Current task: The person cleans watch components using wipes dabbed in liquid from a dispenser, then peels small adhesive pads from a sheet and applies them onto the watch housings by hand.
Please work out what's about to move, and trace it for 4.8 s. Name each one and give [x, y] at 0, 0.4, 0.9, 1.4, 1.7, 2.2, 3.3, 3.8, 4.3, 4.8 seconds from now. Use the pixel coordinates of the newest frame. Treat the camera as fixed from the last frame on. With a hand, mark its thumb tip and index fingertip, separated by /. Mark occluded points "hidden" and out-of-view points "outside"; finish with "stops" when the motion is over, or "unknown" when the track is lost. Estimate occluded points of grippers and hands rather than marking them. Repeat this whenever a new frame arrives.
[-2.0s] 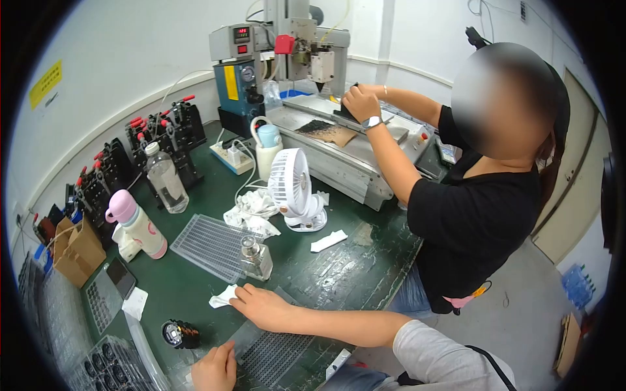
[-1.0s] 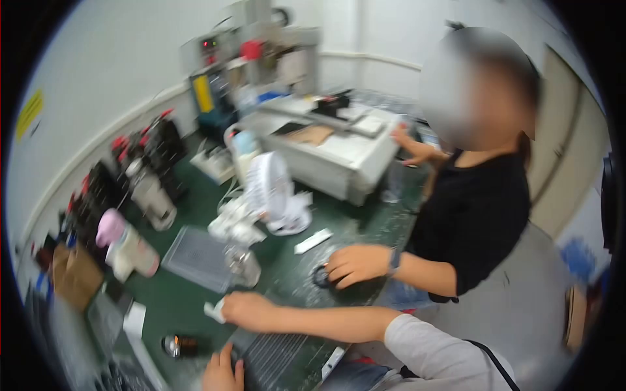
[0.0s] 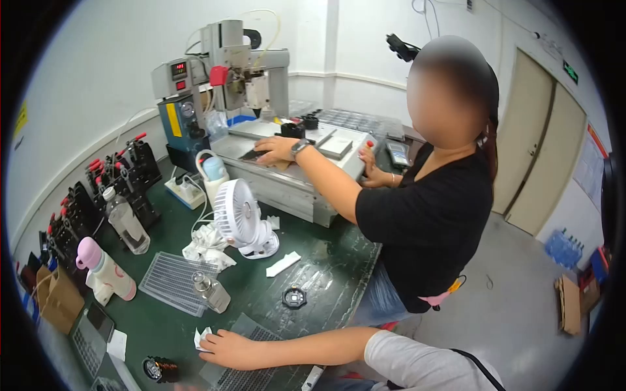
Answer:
black watch housing with orange button: [294, 297] [294, 297] [294, 297] [268, 312] [177, 354] [190, 360] [197, 377] stops
left hand: [201, 388]/[188, 380] outside [238, 375]/[234, 359] [232, 372]/[221, 360] [188, 369]/[182, 362] [189, 368]/[179, 366] [180, 368]/[181, 362] [183, 368]/[188, 361] [189, 368]/[196, 363] [191, 369]/[197, 364]
right hand: [219, 359]/[210, 353] [219, 360]/[203, 357] [250, 333]/[235, 321] [277, 323]/[272, 321] [197, 373]/[198, 371] [211, 374]/[212, 373] [220, 375]/[217, 373] [201, 371]/[199, 368] [203, 372]/[201, 370] [203, 373]/[202, 372]

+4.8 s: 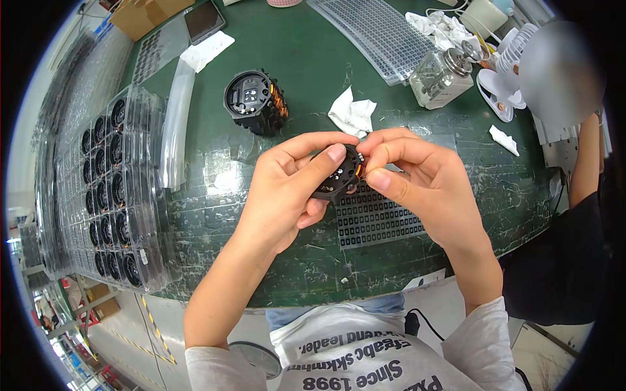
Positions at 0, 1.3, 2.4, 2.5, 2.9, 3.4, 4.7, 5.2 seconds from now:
black watch housing with orange button: [339, 172] [336, 172] [321, 169] [298, 154] [229, 105] [244, 99] stops
black watch housing with orange button: hidden hidden [507, 181] [507, 181] [507, 181] [507, 181] [507, 187] [506, 145]
left hand: [340, 145]/[352, 143] [341, 147]/[352, 143] [327, 142]/[328, 114] [298, 126]/[293, 98] [215, 84]/[215, 72] [281, 135]/[221, 79] [502, 176]/[495, 160] [514, 136]/[502, 129]
right hand: [375, 177]/[369, 171] [368, 182]/[368, 167] [356, 189]/[373, 154] [353, 195]/[362, 164] [371, 190]/[373, 160] [363, 196]/[363, 182] [348, 178]/[352, 172] [365, 164]/[367, 142]

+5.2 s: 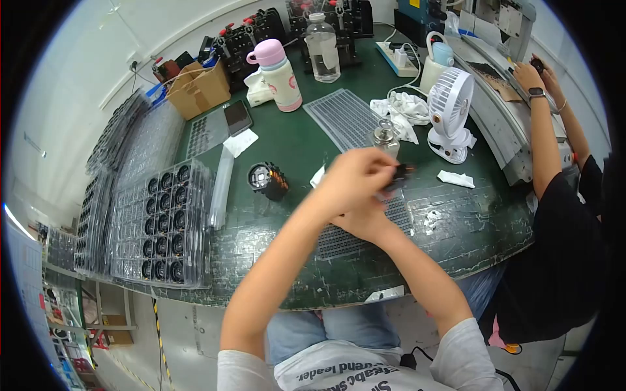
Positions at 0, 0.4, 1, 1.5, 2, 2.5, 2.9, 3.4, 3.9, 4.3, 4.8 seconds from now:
black watch housing with orange button: [395, 177] [319, 214] [306, 205] [314, 211] [310, 210] [304, 208] [305, 209] [305, 210] [306, 210] [305, 211] [309, 232]
left hand: [399, 170]/[399, 168] [312, 199]/[321, 195] [296, 189]/[308, 187] [306, 193]/[315, 194] [306, 194]/[315, 195] [304, 192]/[314, 196] [304, 192]/[314, 195] [304, 193]/[313, 196] [305, 193]/[313, 196] [304, 193]/[313, 195] [312, 215]/[317, 216]
right hand: [328, 212]/[328, 199] [332, 216]/[333, 206] [329, 218]/[329, 208] [333, 219]/[330, 209] [332, 198]/[330, 189] [323, 207]/[319, 203] [322, 211]/[320, 204] [321, 210]/[320, 204] [322, 212]/[321, 206] [321, 214]/[329, 206] [338, 209]/[344, 201]

